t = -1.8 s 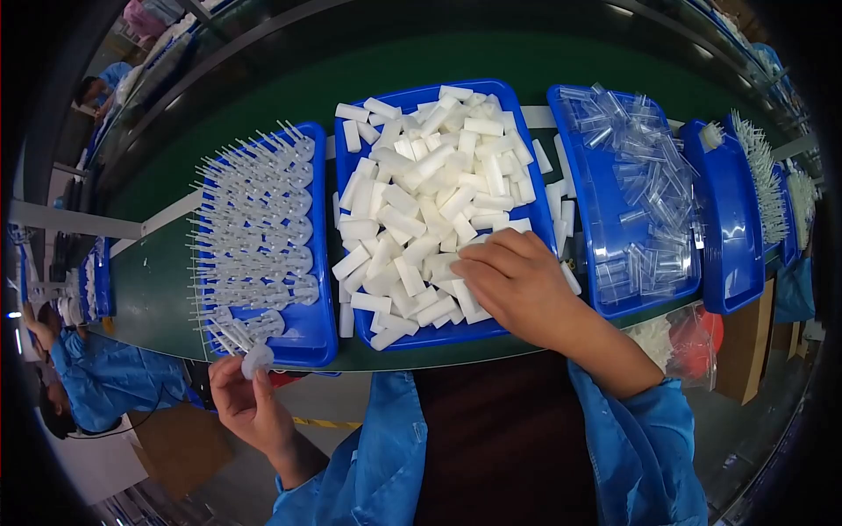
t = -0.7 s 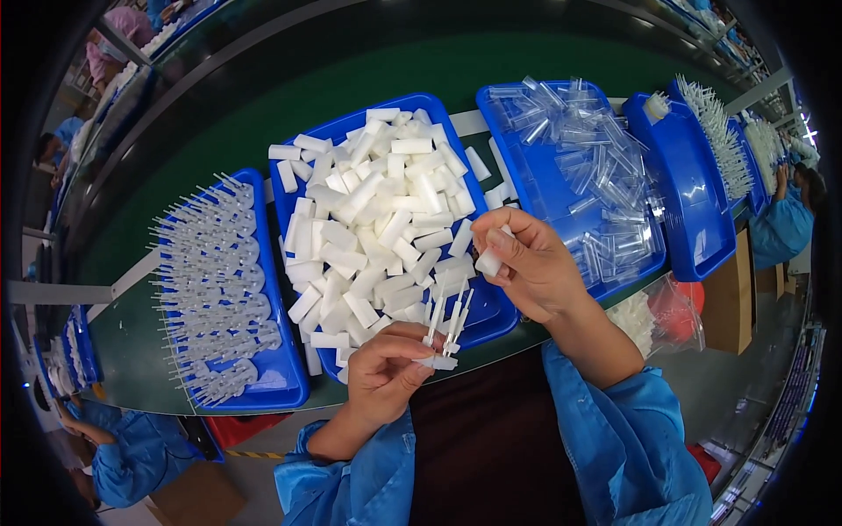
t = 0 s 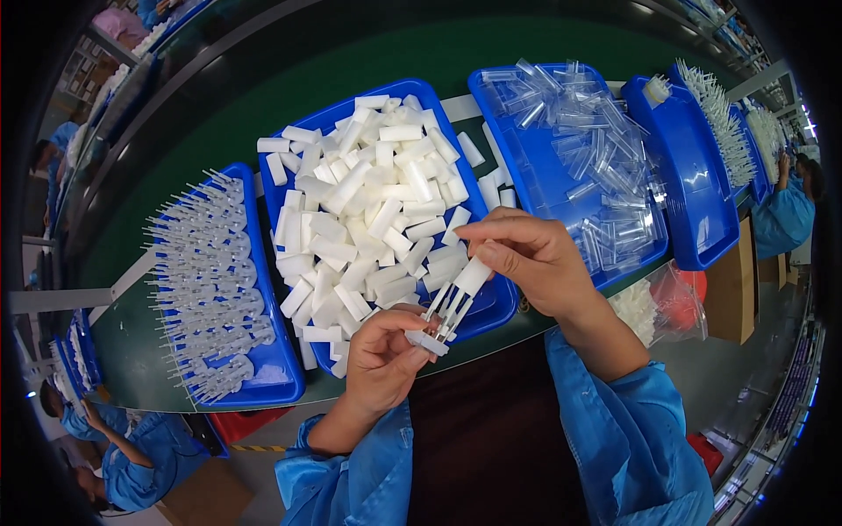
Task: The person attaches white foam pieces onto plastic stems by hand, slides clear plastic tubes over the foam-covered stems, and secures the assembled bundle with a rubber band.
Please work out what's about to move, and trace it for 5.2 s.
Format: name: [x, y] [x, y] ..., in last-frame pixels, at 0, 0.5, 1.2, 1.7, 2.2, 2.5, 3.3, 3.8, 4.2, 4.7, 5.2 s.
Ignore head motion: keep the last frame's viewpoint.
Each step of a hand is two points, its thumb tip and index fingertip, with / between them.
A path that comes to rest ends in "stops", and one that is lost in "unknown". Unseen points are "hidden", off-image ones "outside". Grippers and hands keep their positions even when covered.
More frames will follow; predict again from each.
white plastic base with stems: [435, 327] [438, 339] [439, 338] [410, 357] [382, 345] [418, 344] [455, 330] [455, 332] [457, 337] [457, 356] [449, 355]
white foam piece: [475, 272] [470, 309] [460, 330] [428, 343] [395, 331] [430, 332] [475, 326] [475, 330] [474, 332] [476, 356] [468, 357]
white foam piece: hidden hidden hidden hidden [423, 184] [463, 219] [475, 244] [480, 256] [482, 273] [496, 313] [483, 326]
left hand: [424, 351]/[413, 326] [426, 362]/[421, 337] [424, 354]/[418, 324] [399, 388]/[392, 365] [395, 374]/[371, 355] [425, 377]/[417, 360] [454, 360]/[462, 353] [458, 360]/[463, 350] [456, 364]/[460, 353] [447, 390]/[454, 379] [445, 375]/[439, 347]
right hand: [479, 252]/[463, 235] [480, 299]/[490, 281] [469, 339]/[457, 312] [469, 330]/[453, 258] [426, 195]/[418, 163] [454, 233]/[434, 191] [454, 232]/[436, 208] [462, 236]/[445, 221] [485, 271]/[453, 240] [502, 337]/[495, 293] [496, 330]/[482, 301]

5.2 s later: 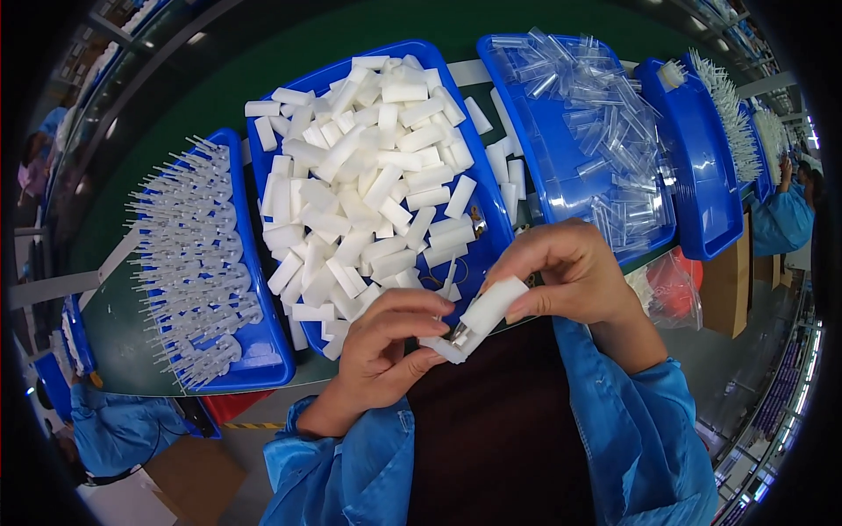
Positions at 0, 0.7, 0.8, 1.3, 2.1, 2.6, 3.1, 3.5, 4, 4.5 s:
white plastic base with stems: [453, 337] [445, 364] [428, 357] [405, 336] [450, 331] [450, 322] [444, 333] [441, 356] [393, 344] [432, 333]
white foam piece: [474, 339] [472, 360] [455, 355] hidden hidden hidden hidden hidden hidden hidden
white foam piece: [492, 306] [454, 362] [438, 356] [418, 328] [470, 327] [472, 317] hidden hidden hidden hidden
white foam piece: hidden hidden hidden [450, 205] [496, 242] [485, 257] [460, 321] [454, 346] [400, 321] [452, 328]
white foam piece: hidden hidden hidden hidden hidden hidden hidden hidden [381, 196] [451, 243]
left hand: [447, 358]/[442, 328] [430, 390]/[425, 368] [416, 388]/[410, 365] [392, 367]/[386, 340] [450, 367]/[456, 353] [447, 352]/[459, 339] [432, 359]/[420, 316] [432, 381]/[422, 355] [380, 371]/[369, 336] [434, 369]/[433, 355]
right hand: [506, 311]/[491, 278] [504, 374]/[480, 315] [493, 272]/[473, 231] [471, 207]/[457, 199] [502, 225]/[471, 202] [496, 263]/[475, 227] [479, 331]/[464, 302] [475, 354]/[459, 318] [411, 191]/[385, 184] [477, 240]/[457, 228]

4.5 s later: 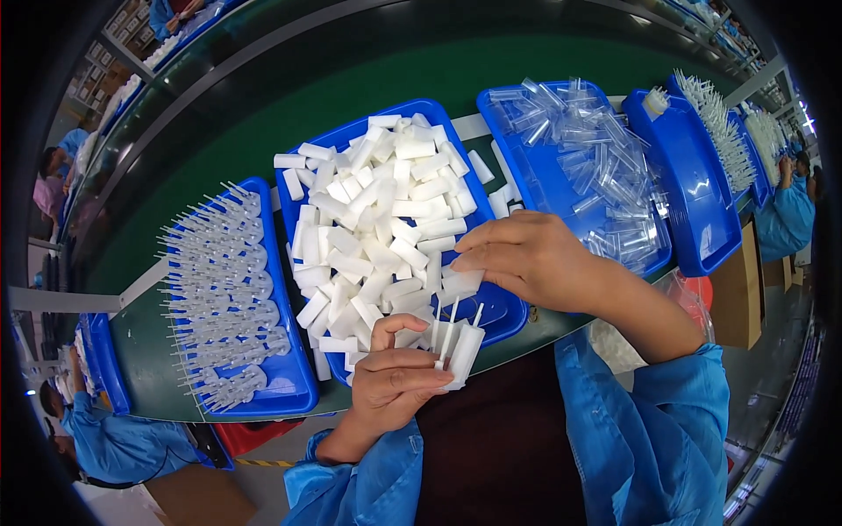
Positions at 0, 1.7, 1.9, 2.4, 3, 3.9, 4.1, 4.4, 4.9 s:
white plastic base with stems: [446, 360] [480, 371] [480, 376] [447, 369] [459, 359] [471, 359] [468, 359] [470, 360] [475, 365]
white foam piece: [460, 281] [488, 361] [486, 367] [455, 348] [474, 350] [487, 353] [485, 353] [486, 354] [492, 360]
white foam piece: hidden hidden hidden [441, 223] [476, 268] [485, 288] [489, 295] [494, 295] [498, 306]
left hand: [448, 392]/[447, 379] [474, 389]/[462, 358] [472, 400]/[466, 372] [442, 398]/[428, 365] [466, 392]/[459, 370] [473, 394]/[472, 370] [471, 396]/[469, 373] [471, 395]/[470, 374] [473, 400]/[476, 380]
right hand: [484, 278]/[466, 267] [503, 366]/[492, 344] [499, 373]/[487, 348] [456, 243]/[443, 221] [484, 274]/[482, 259] [499, 283]/[484, 271] [498, 290]/[489, 277] [501, 297]/[490, 279] [509, 306]/[488, 290]

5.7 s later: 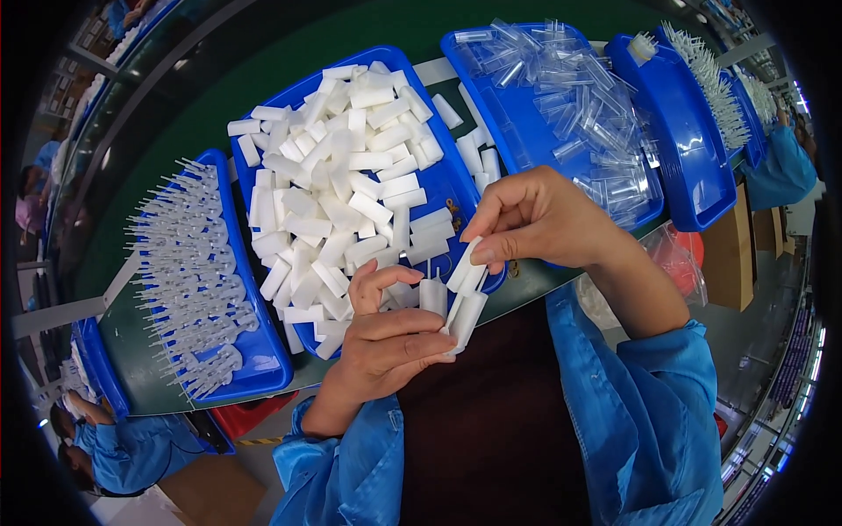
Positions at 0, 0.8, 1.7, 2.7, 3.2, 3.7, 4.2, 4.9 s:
white plastic base with stems: [447, 327] [444, 332] [458, 282] [417, 288] [416, 278] [415, 278] [419, 280] [426, 272]
white foam piece: [468, 267] [456, 308] [465, 288] [410, 292] [414, 282] [412, 283] [421, 284] [426, 276]
clear plastic tube: hidden hidden hidden [593, 136] [511, 239] [481, 234] [461, 242] [467, 242]
left hand: [452, 364]/[451, 346] [452, 362]/[423, 328] [461, 309]/[461, 267] [415, 300]/[403, 282] [421, 292]/[419, 270] [427, 290]/[421, 268] [439, 289]/[431, 264] [440, 279]/[434, 264]
right hand: [479, 261]/[468, 245] [476, 302]/[458, 277] [487, 295]/[487, 269] [597, 147]/[599, 132] [502, 238]/[488, 226] [475, 256]/[470, 203] [462, 254]/[443, 201] [471, 249]/[465, 216]

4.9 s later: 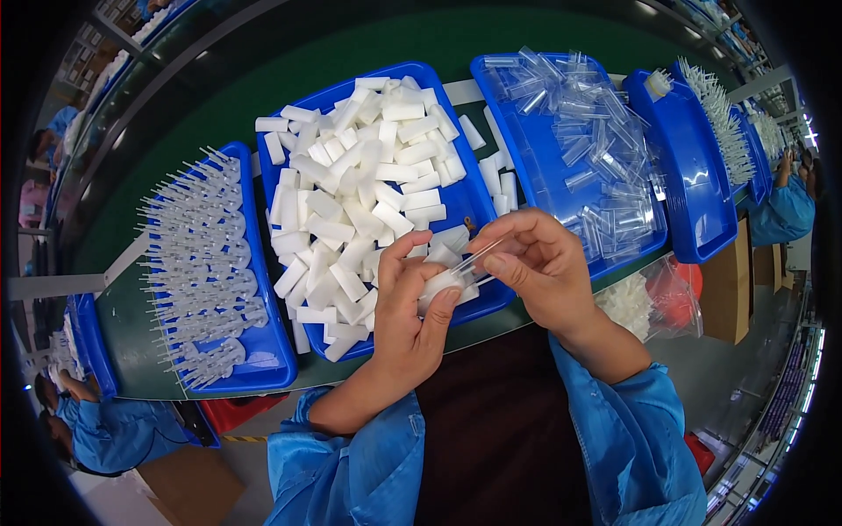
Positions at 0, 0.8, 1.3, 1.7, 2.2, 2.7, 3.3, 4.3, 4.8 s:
clear plastic tube: [485, 258] [480, 263] [484, 263] [480, 256] [477, 262] [474, 270] [484, 264] [451, 295] [452, 295]
left hand: [456, 291]/[450, 277] [451, 289]/[448, 280] [458, 299]/[452, 284] [461, 294]/[456, 280] [459, 296]/[457, 286] [446, 289]/[451, 279] [460, 301]/[453, 281] [436, 334]/[412, 257] [461, 314]/[441, 274]
right hand: [489, 264]/[485, 233] [487, 270]/[481, 244] [488, 274]/[483, 246] [489, 263]/[482, 235] [488, 265]/[480, 241] [487, 275]/[482, 245] [492, 273]/[482, 243] [464, 295]/[476, 273] [452, 315]/[461, 271]

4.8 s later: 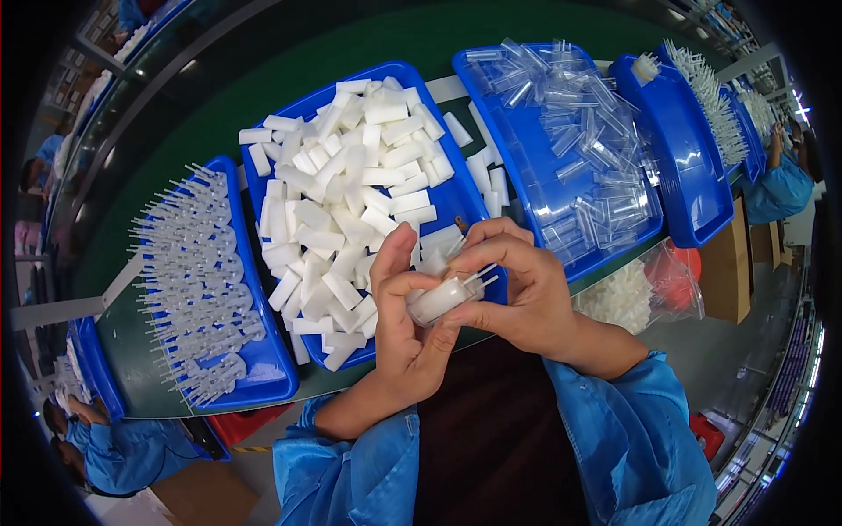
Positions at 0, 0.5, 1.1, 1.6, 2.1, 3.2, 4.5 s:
white plastic base with stems: [435, 293] [437, 285] [452, 288] [454, 286] [454, 286] [451, 290] [425, 276]
clear plastic tube: [447, 297] [449, 297] [462, 308] [463, 303] [460, 301] [457, 301] [431, 286]
left hand: [457, 315]/[434, 276] [457, 312]/[441, 282] [465, 314]/[462, 290] [466, 311]/[464, 286] [461, 308]/[461, 285] [469, 316]/[450, 276] [443, 289]/[434, 265]
right hand: [448, 317]/[455, 272] [468, 309]/[459, 275] [495, 301]/[487, 285] [497, 307]/[491, 286] [496, 300]/[493, 287] [489, 317]/[492, 298] [528, 223]/[517, 164]

